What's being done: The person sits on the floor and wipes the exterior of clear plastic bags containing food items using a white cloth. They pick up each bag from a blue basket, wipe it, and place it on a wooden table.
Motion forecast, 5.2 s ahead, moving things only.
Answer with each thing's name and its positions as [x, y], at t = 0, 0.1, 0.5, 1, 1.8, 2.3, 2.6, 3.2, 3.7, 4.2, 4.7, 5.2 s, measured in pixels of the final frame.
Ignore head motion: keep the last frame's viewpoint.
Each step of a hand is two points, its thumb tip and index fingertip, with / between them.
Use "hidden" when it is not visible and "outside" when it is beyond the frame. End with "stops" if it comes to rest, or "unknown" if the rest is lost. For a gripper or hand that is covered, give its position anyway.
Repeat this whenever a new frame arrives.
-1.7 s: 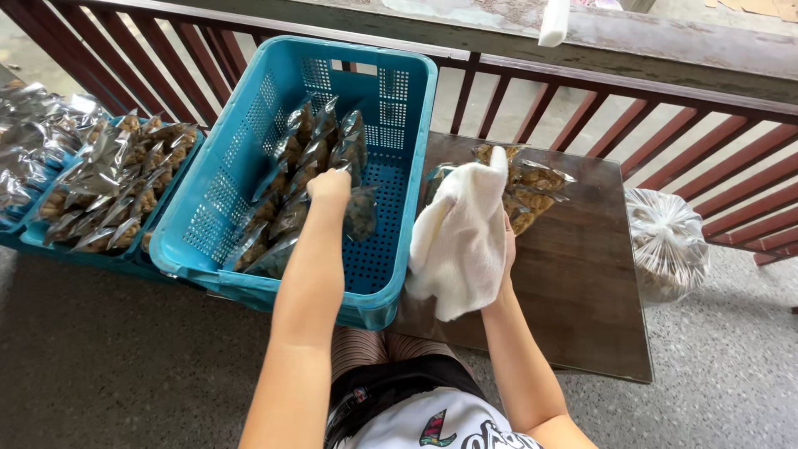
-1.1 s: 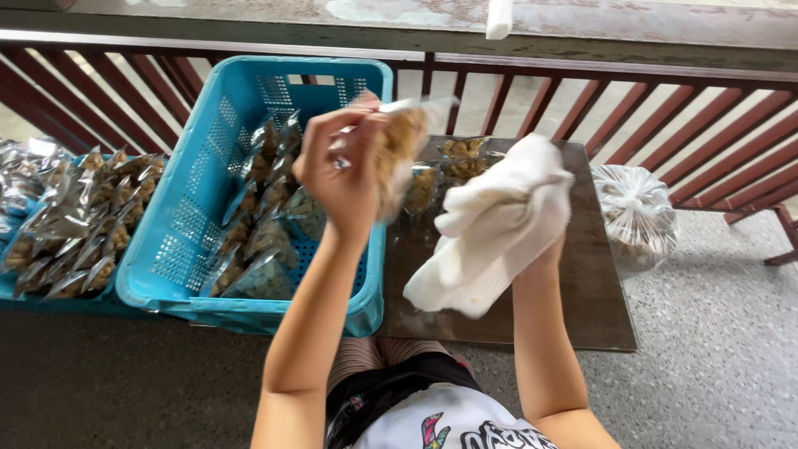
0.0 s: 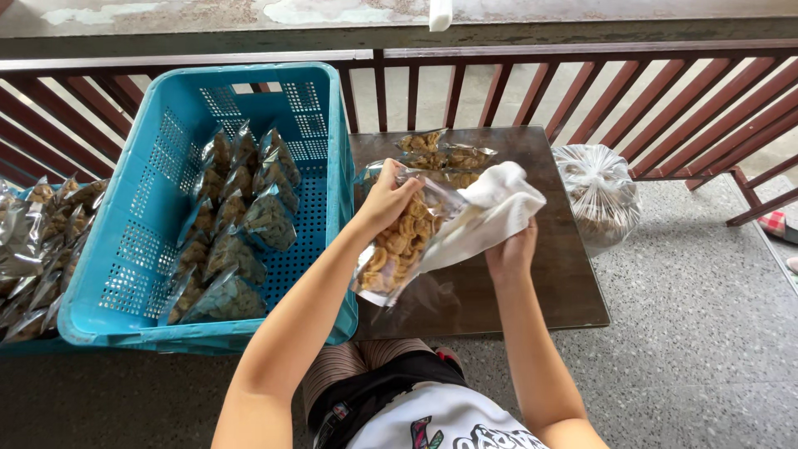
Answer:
white cloth: [489, 212] [486, 214] [434, 232] [442, 238] [438, 221] [452, 226] [436, 207] [465, 222] [458, 200] [412, 157] [423, 167] [429, 236]
clear snack pouch: [401, 241] [401, 243] [395, 255] [393, 257] [396, 236] [406, 247] [404, 252] [412, 236] [429, 196] [406, 207] [406, 204] [392, 171]
left hand: [422, 180]/[409, 172] [424, 184]/[410, 174] [427, 183]/[425, 187] [432, 179]/[436, 181] [423, 172]/[424, 176] [429, 182]/[430, 186] [417, 192]/[432, 180] [397, 154]/[411, 170] [427, 167]/[417, 157] [386, 151]/[411, 144] [405, 151]/[394, 137] [357, 138]/[363, 132]
right hand: [512, 204]/[509, 191] [493, 205]/[498, 185] [443, 200]/[445, 184] [445, 205]/[438, 195] [457, 215]/[452, 190] [455, 197]/[447, 188] [440, 203]/[437, 195] [469, 216]/[457, 212] [457, 200]/[441, 181] [417, 151]/[427, 126] [414, 160]/[430, 136] [446, 216]/[425, 204]

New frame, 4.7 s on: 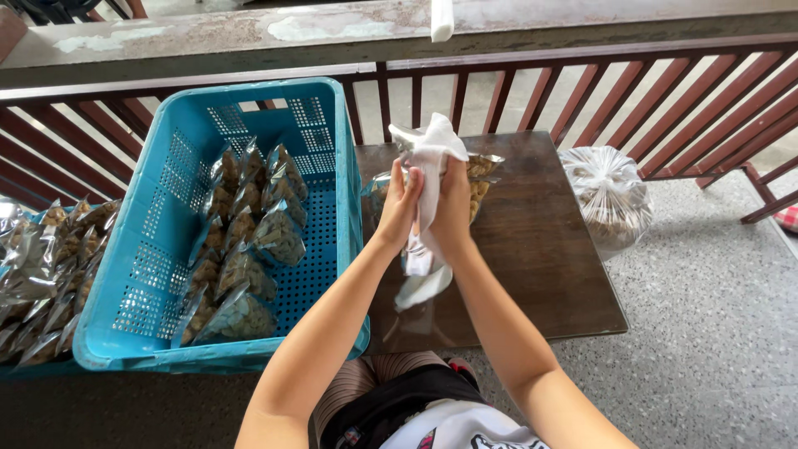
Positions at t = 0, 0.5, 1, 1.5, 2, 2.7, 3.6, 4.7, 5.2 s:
white cloth: [430, 181] [438, 249] [419, 224] [399, 259] [456, 314] [470, 296] [483, 288] [390, 197] [398, 208]
clear snack pouch: [415, 218] [400, 186] [409, 173] [392, 159] [441, 224] [486, 212] [472, 200] stops
clear snack pouch: [278, 236] [278, 236] [278, 236] [278, 236] [278, 236] [278, 236] [278, 236] [281, 235] [289, 137]
left hand: [413, 167]/[401, 153] [365, 156]/[370, 149] [386, 157]/[415, 156] [370, 157]/[379, 146] [449, 193]/[442, 177] [477, 215]/[459, 199] [496, 257]/[493, 239] [254, 213]/[253, 209] [262, 118]/[249, 122]
right hand: [422, 174]/[437, 150] [455, 228]/[433, 217] [413, 239]/[410, 196] [396, 230]/[418, 192] [485, 280]/[488, 236] [469, 232]/[490, 201] [516, 246]/[503, 238] [342, 190]/[348, 160] [382, 192]/[386, 164]

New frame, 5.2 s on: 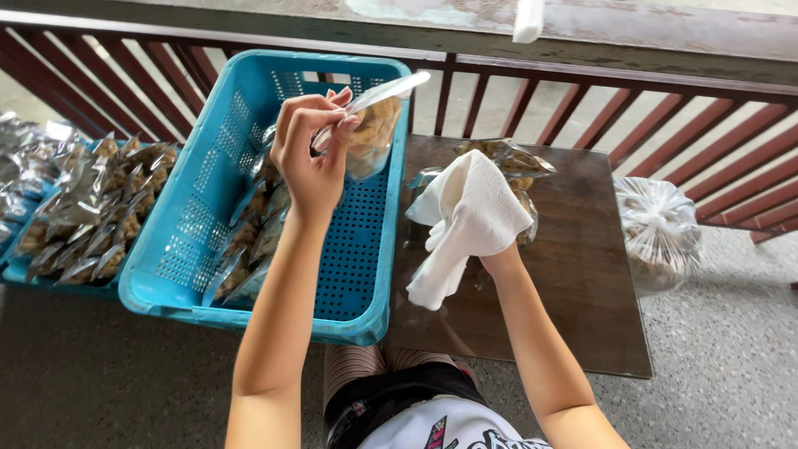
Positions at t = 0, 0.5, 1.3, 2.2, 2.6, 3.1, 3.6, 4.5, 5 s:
white cloth: [464, 222] [550, 283] [518, 255] [515, 249] [515, 251] [538, 259] [500, 270] [441, 328] [495, 205]
clear snack pouch: [369, 128] [474, 281] [434, 302] [443, 303] [453, 299] [457, 292] [440, 300] [473, 259] [450, 259]
left hand: [358, 111]/[344, 112] [525, 209]/[504, 211] [487, 243]/[481, 230] [488, 234]/[489, 238] [488, 223]/[495, 226] [492, 221]/[490, 219] [482, 217]/[489, 222] [454, 182]/[446, 178] [457, 188]/[475, 180]
right hand: [454, 204]/[462, 175] [543, 249]/[547, 227] [498, 265]/[501, 249] [511, 253]/[507, 235] [514, 250]/[522, 220] [541, 249]/[536, 236] [503, 246]/[497, 236] [511, 261]/[479, 243] [473, 211]/[491, 172]

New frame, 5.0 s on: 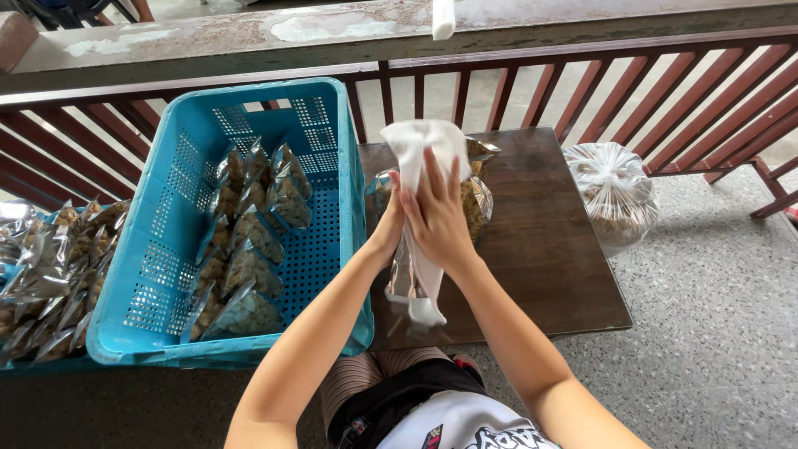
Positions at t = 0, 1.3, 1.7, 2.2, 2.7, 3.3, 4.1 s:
white cloth: [424, 187] [423, 292] [424, 218] [401, 228] [421, 285] [462, 300] [491, 257]
clear snack pouch: [405, 249] [422, 184] [418, 165] [400, 165] [400, 187] [454, 236] [466, 198]
left hand: [387, 179]/[410, 171] [393, 172]/[381, 149] [394, 171]/[405, 167] [388, 177]/[377, 163] [385, 176]/[385, 158] [455, 226]/[459, 208] [491, 233]/[481, 215]
right hand: [407, 197]/[415, 158] [452, 242]/[459, 224] [414, 218]/[416, 184] [398, 245]/[435, 202] [438, 279]/[435, 269] [478, 232]/[496, 215] [509, 232]/[501, 231]

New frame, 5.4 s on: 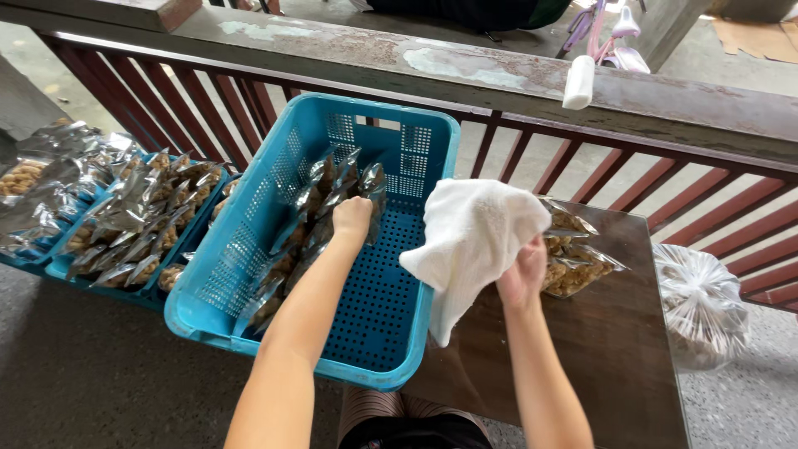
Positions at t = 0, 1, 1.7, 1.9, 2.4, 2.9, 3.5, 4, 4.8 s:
white cloth: [471, 239] [564, 371] [595, 357] [611, 363] [646, 382] [609, 402] [617, 375] [600, 362] [543, 381]
clear snack pouch: [370, 218] [497, 327] [493, 348] [501, 353] [520, 352] [522, 379] [532, 412] [501, 394] [483, 390]
left hand: [362, 208]/[362, 208] [576, 269]/[548, 248] [590, 303]/[565, 281] [578, 288]/[584, 286] [594, 295]/[596, 291] [574, 306]/[592, 298] [564, 317]/[580, 307] [534, 307]/[540, 303] [518, 293]/[519, 294]
right hand: [536, 218]/[521, 209] [568, 306]/[551, 282] [589, 291]/[613, 266] [599, 287]/[617, 257] [588, 318]/[611, 301] [580, 342]/[596, 319] [577, 338]/[593, 323] [564, 309]/[588, 282] [549, 354]/[550, 331]

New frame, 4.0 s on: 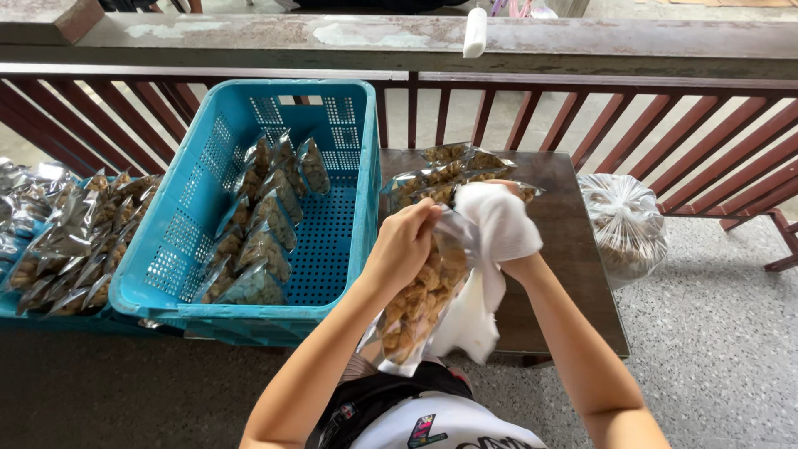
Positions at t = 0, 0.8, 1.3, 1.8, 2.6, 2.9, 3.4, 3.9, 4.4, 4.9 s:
white cloth: [493, 247] [452, 274] [452, 280] [517, 256] [487, 252] [468, 220] [460, 232] [457, 254] [467, 273] [463, 223]
clear snack pouch: [420, 293] [406, 294] [404, 312] [439, 282] [452, 227] [448, 248] [438, 183] [436, 180] [457, 180] [446, 235]
left hand: [431, 214]/[437, 211] [416, 205]/[421, 209] [432, 220]/[433, 225] [425, 193]/[426, 211] [471, 219]/[431, 181] [450, 226]/[445, 207] [441, 210]/[421, 163] [455, 209]/[418, 165] [426, 186]/[400, 166] [450, 235]/[448, 209]
right hand: [469, 220]/[482, 192] [460, 257]/[457, 238] [447, 250]/[451, 231] [511, 219]/[489, 208] [483, 254]/[470, 228] [463, 226]/[467, 202] [437, 234]/[449, 204] [439, 251]/[457, 215] [490, 239]/[484, 219] [449, 213]/[452, 183]

